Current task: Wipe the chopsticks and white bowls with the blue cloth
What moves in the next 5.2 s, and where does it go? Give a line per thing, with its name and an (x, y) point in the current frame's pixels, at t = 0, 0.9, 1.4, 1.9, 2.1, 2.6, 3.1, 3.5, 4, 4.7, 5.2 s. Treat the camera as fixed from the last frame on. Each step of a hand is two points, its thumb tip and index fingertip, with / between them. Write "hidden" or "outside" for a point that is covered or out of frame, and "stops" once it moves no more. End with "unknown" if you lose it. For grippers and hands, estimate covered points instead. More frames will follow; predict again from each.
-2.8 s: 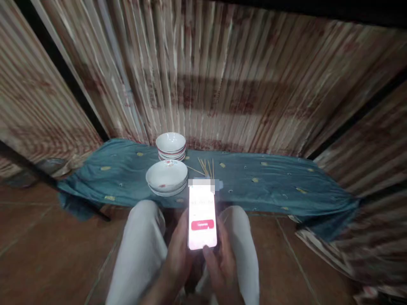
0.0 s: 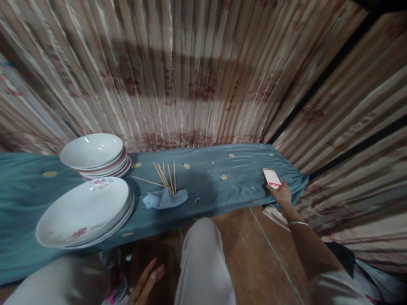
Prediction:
smartphone: (272, 178) (280, 172) stops
light blue cloth: (165, 199) (165, 199) (165, 199) (176, 201) (182, 189) (192, 177) (191, 183) (188, 182) (190, 183) (192, 186) (187, 184)
pair of wooden chopsticks: hidden hidden hidden hidden hidden hidden (170, 178) (174, 178) (176, 180) (183, 171) (170, 166)
right hand: (267, 185)/(282, 180) (262, 176)/(271, 171) (166, 214)/(163, 203) (181, 190)/(178, 193) (189, 178)/(189, 179) (195, 167)/(194, 170) (193, 173)/(193, 175) (188, 171)/(187, 173) (191, 170)/(189, 173) stops

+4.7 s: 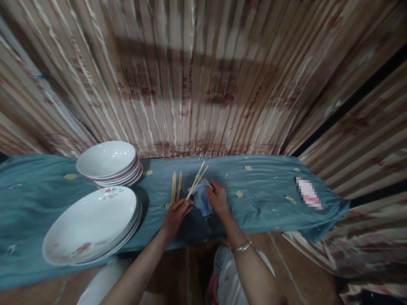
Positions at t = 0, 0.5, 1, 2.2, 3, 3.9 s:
light blue cloth: (203, 198) (198, 197) (196, 200) (200, 194) (187, 197) (193, 206)
pair of wooden chopsticks: (195, 184) (182, 178) (183, 178) (203, 181) (192, 184) (192, 195)
left hand: (188, 200)/(190, 200) (180, 200)/(183, 198) (178, 200)/(179, 197) (200, 202)/(200, 207) (187, 196)/(187, 204) (190, 210)/(193, 219)
right hand: (206, 186)/(203, 185) (204, 187)/(202, 188) (207, 197)/(201, 187) (209, 191)/(209, 195) (189, 190)/(189, 195) (189, 206)/(189, 212)

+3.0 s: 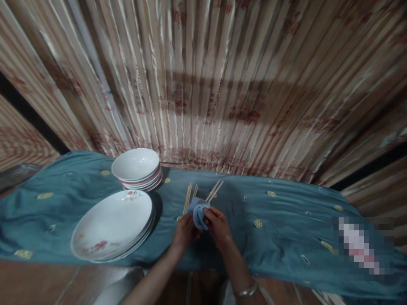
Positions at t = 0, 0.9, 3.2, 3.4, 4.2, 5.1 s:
light blue cloth: (200, 213) (200, 230) (221, 230) (219, 230) (219, 231) (209, 227)
pair of wooden chopsticks: (207, 202) (206, 215) (236, 212) (234, 212) (233, 213) (218, 210)
left hand: (200, 214)/(199, 222) (202, 232)/(203, 242) unknown
right hand: (203, 208)/(202, 213) (202, 226)/(200, 232) (230, 226)/(229, 226) (228, 225)/(226, 226) (228, 226)/(226, 226) (213, 224)/(210, 223)

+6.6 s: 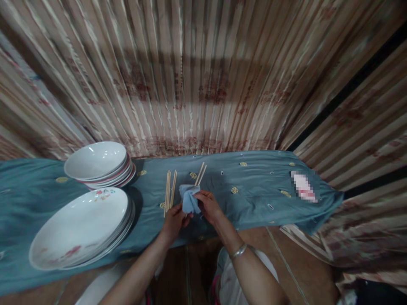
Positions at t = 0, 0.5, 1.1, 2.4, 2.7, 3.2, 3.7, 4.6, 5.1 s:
light blue cloth: (189, 198) (208, 187) (199, 193) (207, 188) (206, 187) (192, 198) (213, 183) (189, 201) (208, 183)
pair of wooden chopsticks: (196, 186) (203, 201) (200, 194) (204, 197) (203, 195) (198, 188) (204, 200) (196, 186) (201, 196)
left hand: (192, 208)/(191, 212) (198, 215)/(199, 222) (195, 210)/(196, 219) (196, 211)/(200, 217) (196, 211)/(198, 215) (190, 207)/(189, 218) (197, 214)/(198, 222) (189, 210)/(189, 214) (192, 208)/(193, 215)
right hand: (192, 194)/(190, 196) (213, 182)/(212, 182) (203, 188)/(203, 189) (211, 183)/(211, 183) (211, 183)/(210, 184) (195, 194)/(196, 195) (217, 181)/(217, 180) (192, 195)/(191, 197) (213, 180)/(213, 180)

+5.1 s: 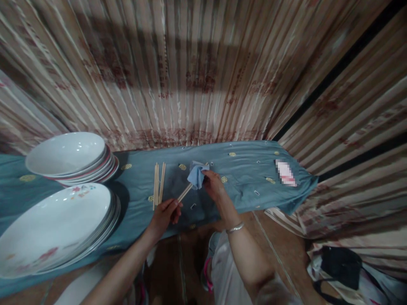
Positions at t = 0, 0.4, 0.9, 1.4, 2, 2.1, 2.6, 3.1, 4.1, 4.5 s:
light blue cloth: (197, 175) (181, 186) (184, 185) (200, 175) (179, 190) (181, 189) (201, 173) (185, 186) (180, 221) (181, 213)
pair of wooden chopsticks: (189, 187) (187, 176) (188, 181) (192, 189) (186, 178) (188, 176) (193, 188) (191, 177) (170, 188) (174, 186)
left hand: (181, 200)/(182, 206) (180, 198)/(180, 205) (179, 198)/(181, 205) (184, 203)/(186, 210) (178, 199)/(180, 203) (180, 200)/(180, 204) (184, 204)/(185, 208) (183, 200)/(184, 205) (179, 188)/(178, 191) (182, 188)/(182, 189)
right hand: (201, 171)/(201, 171) (184, 182)/(185, 185) (188, 179)/(188, 180) (203, 172)/(203, 172) (182, 186)/(182, 189) (184, 185)/(183, 187) (206, 170)/(206, 171) (189, 182)/(189, 184) (179, 214)/(184, 217) (179, 204)/(182, 206)

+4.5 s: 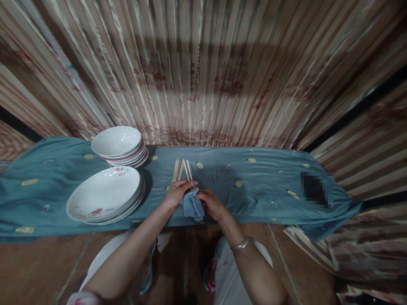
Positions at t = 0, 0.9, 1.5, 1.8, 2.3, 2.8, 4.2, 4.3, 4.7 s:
light blue cloth: (193, 204) (191, 201) (187, 209) (190, 213) (190, 208) (191, 214) (210, 206) (213, 202) (214, 211)
pair of wooden chopsticks: (190, 180) (188, 176) (180, 175) (183, 178) (185, 179) (183, 181) (189, 188) (193, 191) (198, 191)
left hand: (197, 182)/(197, 183) (196, 178)/(193, 182) (186, 175)/(182, 177) (189, 177)/(184, 182) (191, 180)/(188, 185) (188, 181)/(188, 181) (191, 182)/(190, 183) (197, 185)/(195, 186) (202, 185)/(201, 186)
right hand: (192, 196)/(195, 198) (190, 193)/(193, 195) (186, 203)/(188, 205) (189, 206)/(191, 208) (188, 201)/(191, 204) (189, 207)/(192, 210) (207, 196)/(204, 188) (212, 191)/(206, 188) (201, 197)/(200, 199)

